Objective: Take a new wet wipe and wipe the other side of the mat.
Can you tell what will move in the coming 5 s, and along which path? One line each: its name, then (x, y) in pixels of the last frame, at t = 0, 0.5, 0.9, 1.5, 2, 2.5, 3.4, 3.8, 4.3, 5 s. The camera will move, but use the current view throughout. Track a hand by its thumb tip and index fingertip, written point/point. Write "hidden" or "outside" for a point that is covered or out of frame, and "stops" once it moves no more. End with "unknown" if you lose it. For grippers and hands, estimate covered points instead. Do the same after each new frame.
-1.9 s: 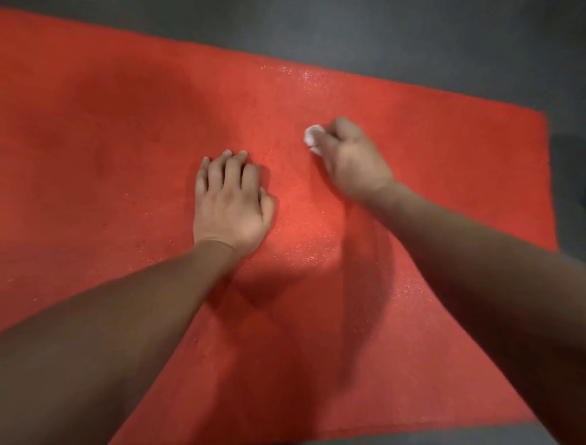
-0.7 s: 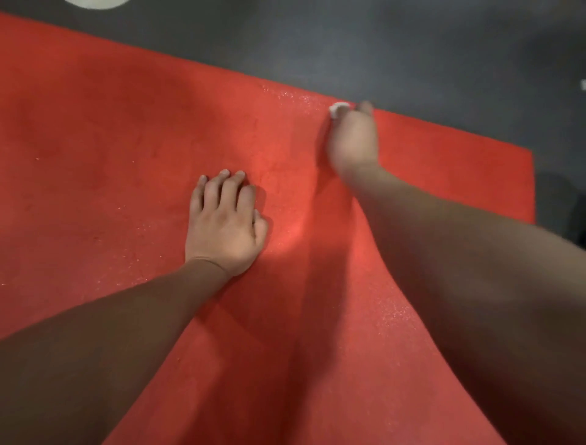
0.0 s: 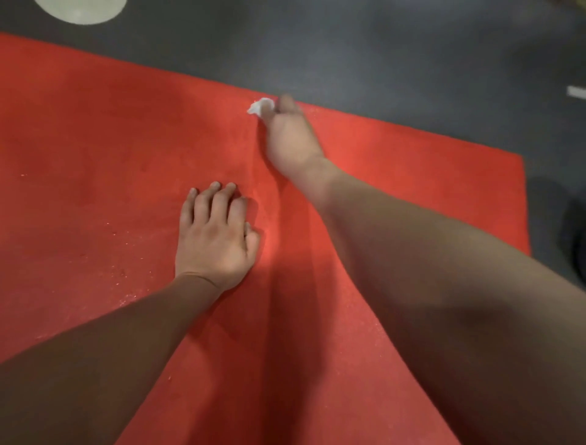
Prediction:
white wet wipe: (261, 107) (260, 100) (283, 100) (264, 178) (275, 188) (245, 136) (276, 165) (257, 144) (254, 136) (271, 176)
left hand: (243, 224)/(234, 202) (242, 225)/(233, 202) (243, 224)/(233, 201) (244, 226)/(235, 206) (275, 200)/(272, 195) (264, 185)/(255, 145) (296, 210)/(294, 166) (275, 176)/(254, 122) (272, 173)/(267, 170) (284, 242)/(300, 206)
right hand: (274, 123)/(262, 107) (274, 112)/(261, 94) (291, 116)/(284, 89) (320, 224)/(321, 210) (318, 231)/(326, 218) stops

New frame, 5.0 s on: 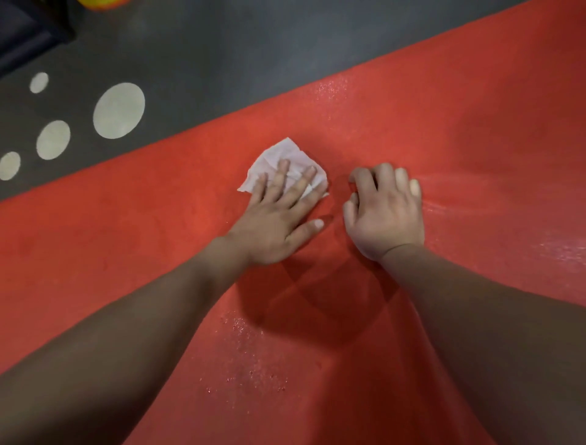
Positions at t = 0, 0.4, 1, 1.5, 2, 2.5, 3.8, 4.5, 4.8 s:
white wet wipe: (283, 169) (301, 156) (275, 112) (280, 112) (286, 139) (289, 131) (284, 128) (272, 163) (304, 197)
left hand: (320, 222)/(324, 182) (330, 208)/(332, 169) (309, 144)/(290, 111) (314, 147)/(299, 107) (310, 171)/(315, 139) (303, 177)/(300, 140) (308, 178)/(291, 132) (288, 212)/(283, 165) (330, 257)/(332, 202)

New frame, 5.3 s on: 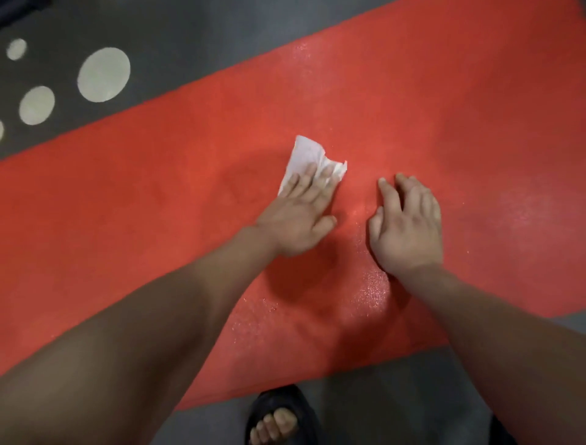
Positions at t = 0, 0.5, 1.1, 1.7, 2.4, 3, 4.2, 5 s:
white wet wipe: (309, 164) (307, 181) (264, 156) (317, 132) (285, 119) (256, 162) (324, 230) (330, 217)
left hand: (332, 218)/(333, 173) (326, 237)/(326, 192) (287, 193)/(270, 162) (349, 169)/(335, 131) (306, 156)/(297, 115) (289, 203)/(262, 172) (276, 274)/(276, 257) (259, 282)/(260, 259)
right hand: (383, 211)/(390, 182) (385, 210)/(392, 180) (384, 209)/(391, 178) (385, 207)/(391, 177) (383, 209)/(390, 179) (383, 211)/(390, 181) (312, 271)/(313, 232) (329, 271)/(330, 227)

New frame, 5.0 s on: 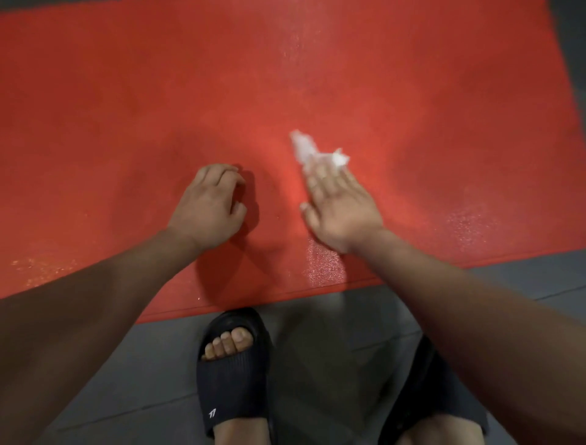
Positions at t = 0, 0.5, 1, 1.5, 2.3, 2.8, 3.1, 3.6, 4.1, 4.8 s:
white wet wipe: (314, 153) (307, 154) (286, 155) (334, 149) (314, 215) (307, 202) (303, 198) (316, 221) (298, 225) (338, 203)
left hand: (236, 204)/(238, 186) (227, 212)/(224, 185) (221, 214)/(219, 186) (225, 214)/(220, 187) (312, 206)/(302, 204) (276, 187)/(277, 193) (268, 179)/(268, 190) (302, 212)/(297, 207) (285, 207)/(294, 202) (263, 203)/(271, 201)
right hand: (305, 204)/(312, 164) (299, 197)/(305, 160) (283, 191)/(285, 153) (304, 192)/(330, 156) (327, 219)/(331, 220) (340, 190)/(335, 191) (338, 194)/(345, 206) (328, 192)/(338, 222) (298, 233)/(302, 221) (339, 223)/(337, 213)

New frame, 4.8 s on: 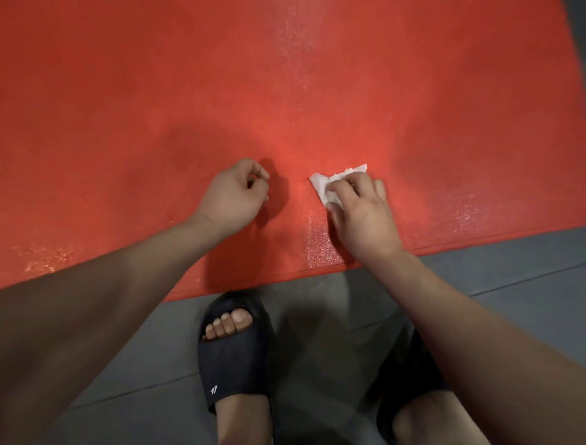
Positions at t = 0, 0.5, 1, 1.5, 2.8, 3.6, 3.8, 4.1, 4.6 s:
white wet wipe: (334, 183) (292, 208) (287, 210) (279, 190) (275, 169) (268, 139) (310, 71) (255, 180) (248, 184)
left hand: (259, 183)/(267, 182) (243, 183)/(242, 182) (239, 206)/(240, 181) (233, 212)/(236, 182) (221, 210)/(224, 180) (219, 208)/(224, 180) (219, 208)/(224, 180) (213, 211)/(223, 182) (203, 246)/(209, 205)
right hand: (336, 203)/(333, 193) (305, 226)/(291, 208) (296, 221)/(288, 204) (294, 197)/(287, 188) (286, 188)/(275, 163) (275, 144)/(273, 139) (319, 77)/(316, 81) (269, 182)/(263, 175) (261, 195)/(245, 183)

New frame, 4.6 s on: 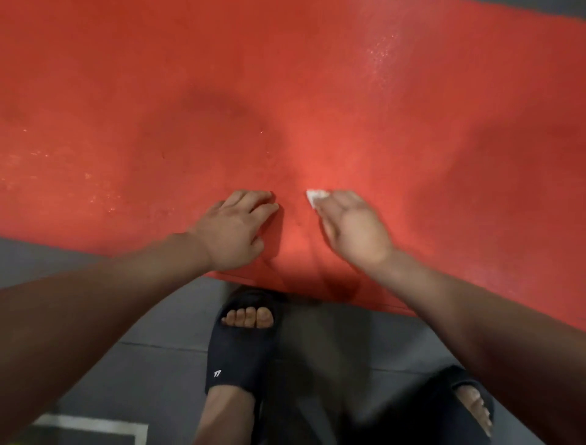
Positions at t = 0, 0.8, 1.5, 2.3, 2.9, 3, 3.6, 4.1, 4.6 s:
white wet wipe: (317, 197) (290, 287) (314, 259) (312, 281) (321, 245) (384, 218) (369, 195) (315, 176) (296, 168)
left hand: (260, 241)/(274, 202) (251, 250)/(257, 217) (252, 258)/(263, 217) (267, 282)/(281, 239) (261, 272)/(277, 241) (256, 266)/(270, 241) (222, 247)/(235, 215) (203, 247)/(205, 207) (201, 245)/(202, 206)
right hand: (326, 212)/(314, 195) (304, 299)/(295, 293) (327, 270)/(320, 261) (316, 297)/(314, 288) (326, 247)/(331, 257) (392, 221)/(391, 232) (373, 203)/(374, 207) (319, 183)/(322, 187) (301, 173)/(305, 177)

